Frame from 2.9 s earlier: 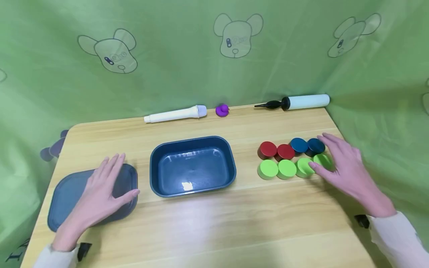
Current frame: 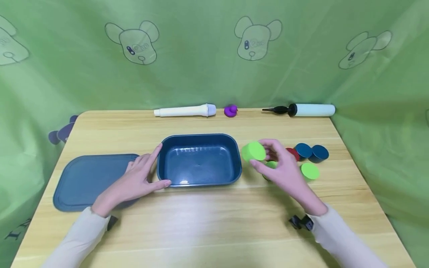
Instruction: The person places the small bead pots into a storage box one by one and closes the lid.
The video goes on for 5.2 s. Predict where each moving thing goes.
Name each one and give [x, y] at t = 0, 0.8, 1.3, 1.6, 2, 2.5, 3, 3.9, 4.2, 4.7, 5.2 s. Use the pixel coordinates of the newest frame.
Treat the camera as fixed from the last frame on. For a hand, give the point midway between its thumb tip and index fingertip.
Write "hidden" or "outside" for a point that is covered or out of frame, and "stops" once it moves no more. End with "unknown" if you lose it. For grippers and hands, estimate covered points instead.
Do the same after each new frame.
green-lidded bead pot: [254, 153] [195, 153] [186, 155] [182, 155] [175, 153] stops
right hand: [264, 152] [206, 153] [196, 154] [194, 153] [191, 151] [200, 150] [227, 143] [286, 143] [302, 146] [318, 156] [321, 165]

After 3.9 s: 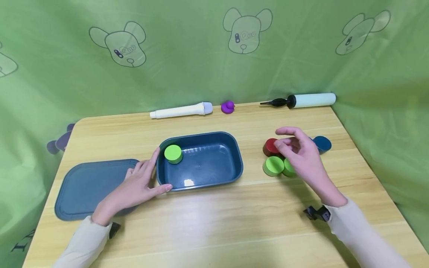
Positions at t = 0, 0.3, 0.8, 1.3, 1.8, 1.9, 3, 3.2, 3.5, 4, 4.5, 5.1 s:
green-lidded bead pot: [309, 165] [309, 165] [309, 165] [309, 165] [310, 164] [311, 164] [321, 155] [317, 151] [305, 147] [283, 143] [255, 142] [222, 144]
right hand: [285, 137] [302, 138] [320, 147] [323, 156] [318, 161] [318, 162] [329, 155] [324, 150] [313, 146] [291, 141] [265, 140] [232, 144]

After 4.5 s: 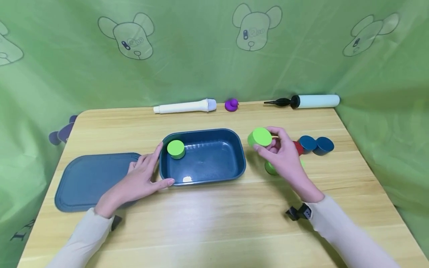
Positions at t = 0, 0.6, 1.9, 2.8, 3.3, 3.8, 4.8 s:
green-lidded bead pot: [260, 139] [227, 140] [197, 148] stops
right hand: [269, 138] [235, 141] [209, 148] [211, 145] [223, 145] [245, 147] [292, 152]

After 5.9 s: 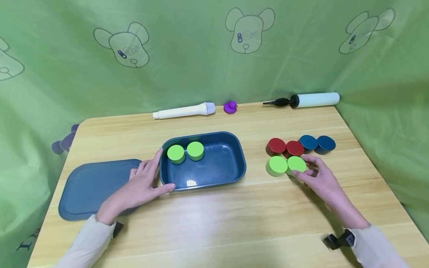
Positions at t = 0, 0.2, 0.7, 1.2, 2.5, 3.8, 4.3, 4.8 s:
green-lidded bead pot: [296, 166] [296, 166] [296, 167] [303, 163] [250, 149] [210, 150] stops
right hand: [307, 163] [306, 163] [306, 165] [313, 162] [260, 149] [222, 149] [221, 147] [224, 145]

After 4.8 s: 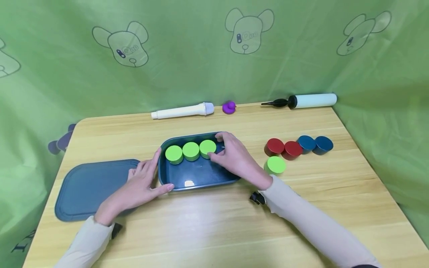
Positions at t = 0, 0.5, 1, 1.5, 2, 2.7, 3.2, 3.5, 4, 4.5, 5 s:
green-lidded bead pot: [276, 165] [276, 165] [276, 165] [276, 165] [275, 166] [267, 160] [248, 151] [238, 147] [227, 149] stops
right hand: [222, 145] [237, 145] [262, 148] [281, 159] [284, 164] [275, 160] [258, 150] [247, 146] [236, 148] [235, 149] [237, 152]

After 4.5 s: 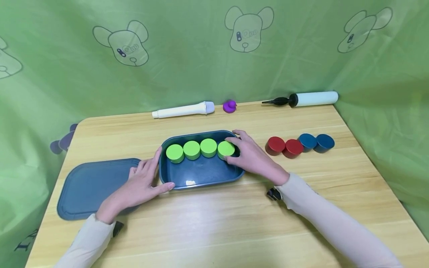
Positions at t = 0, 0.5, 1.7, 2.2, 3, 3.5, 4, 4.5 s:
right hand: [235, 148] [238, 151] [259, 144] [290, 140] [331, 139] [336, 139] stops

